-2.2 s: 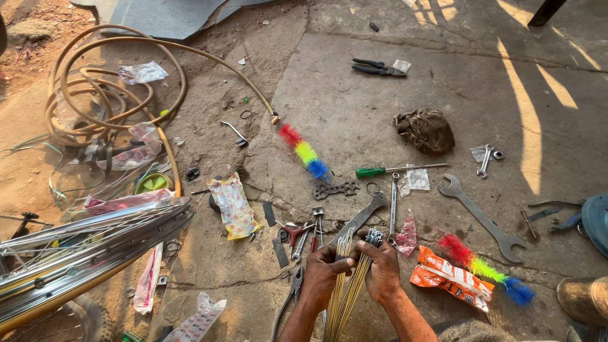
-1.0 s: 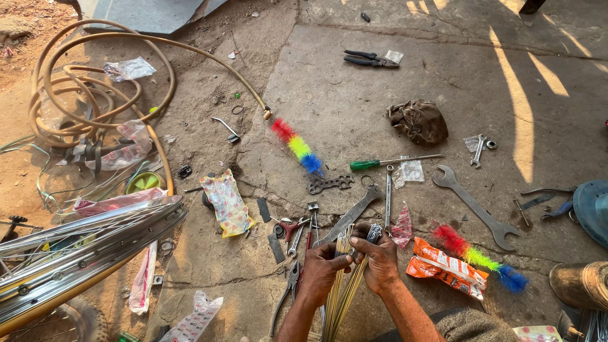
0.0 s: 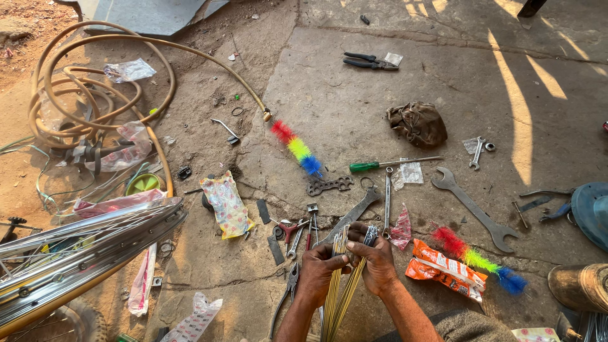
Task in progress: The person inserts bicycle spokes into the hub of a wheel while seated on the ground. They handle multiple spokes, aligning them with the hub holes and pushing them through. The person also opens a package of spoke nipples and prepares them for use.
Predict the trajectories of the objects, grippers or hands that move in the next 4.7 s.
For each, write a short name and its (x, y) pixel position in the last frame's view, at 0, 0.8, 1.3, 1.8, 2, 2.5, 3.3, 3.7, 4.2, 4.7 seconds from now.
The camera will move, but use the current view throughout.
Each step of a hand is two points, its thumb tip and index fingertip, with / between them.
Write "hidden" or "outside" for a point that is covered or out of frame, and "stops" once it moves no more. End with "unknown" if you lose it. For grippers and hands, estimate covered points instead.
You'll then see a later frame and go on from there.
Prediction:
left hand: (347, 257)/(346, 253) (346, 256)/(346, 255) (349, 260)/(348, 259) (353, 265)/(352, 261) (351, 263)/(349, 261) (350, 263)/(349, 261) (360, 259)/(360, 253) (357, 264)/(358, 260) (356, 265)/(356, 261) (352, 258)/(351, 257)
right hand: (351, 245)/(354, 228) (351, 244)/(354, 230) (352, 243)/(357, 229) (357, 239)/(357, 227) (363, 237)/(360, 227) (359, 242)/(359, 226) (364, 232)/(361, 223) (359, 237)/(362, 230) (364, 235)/(366, 228) (365, 237)/(364, 226)

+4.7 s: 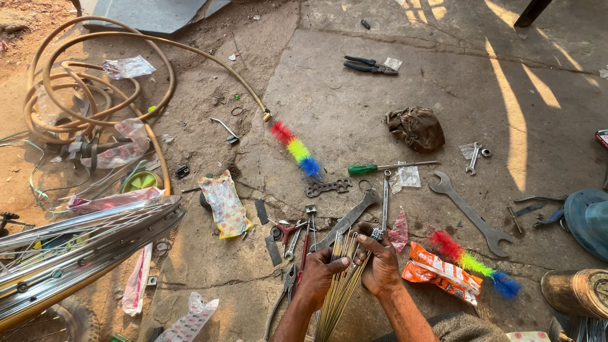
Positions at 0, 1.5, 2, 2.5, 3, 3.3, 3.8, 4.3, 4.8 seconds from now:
bundle of bicycle spokes: (338, 276) (337, 262) (333, 274) (332, 278) (333, 277) (332, 272) (336, 269) (336, 268) (322, 271)
bundle of bicycle spokes: (356, 276) (360, 259) (352, 275) (354, 278) (351, 276) (352, 272) stops
left hand: (349, 260)/(348, 259) (348, 250)/(351, 246) (349, 259)/(347, 259) (345, 259)/(343, 258) (344, 260)/(344, 256) (345, 257)/(346, 256) (349, 259)/(347, 258) (348, 256)/(347, 257) (335, 244)/(333, 252)
right hand: (363, 239)/(362, 228) (350, 236)/(354, 226) (354, 238)/(355, 231) (354, 239)/(356, 234) (346, 244)/(347, 240) (346, 243)/(346, 239) (345, 242)/(346, 235) (353, 238)/(350, 233) (364, 233)/(358, 234)

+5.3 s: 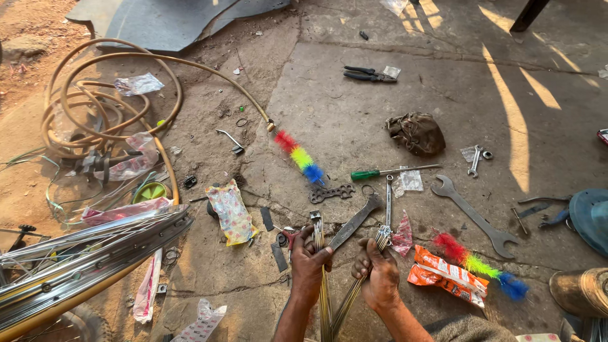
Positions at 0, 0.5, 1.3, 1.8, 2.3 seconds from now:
bundle of bicycle spokes: (322, 271) (329, 260) (327, 249) (338, 250) (312, 238)
bundle of bicycle spokes: (360, 278) (358, 274) (369, 249) (374, 245) (330, 233)
left hand: (331, 249)/(321, 234) (343, 270)/(324, 251) (315, 248)/(311, 247) (351, 271)/(342, 250) (338, 250)/(335, 233)
right hand: (376, 241)/(360, 246) (380, 235)/(363, 238) (372, 221)/(357, 222) (386, 211)/(368, 214) (317, 202)/(316, 201)

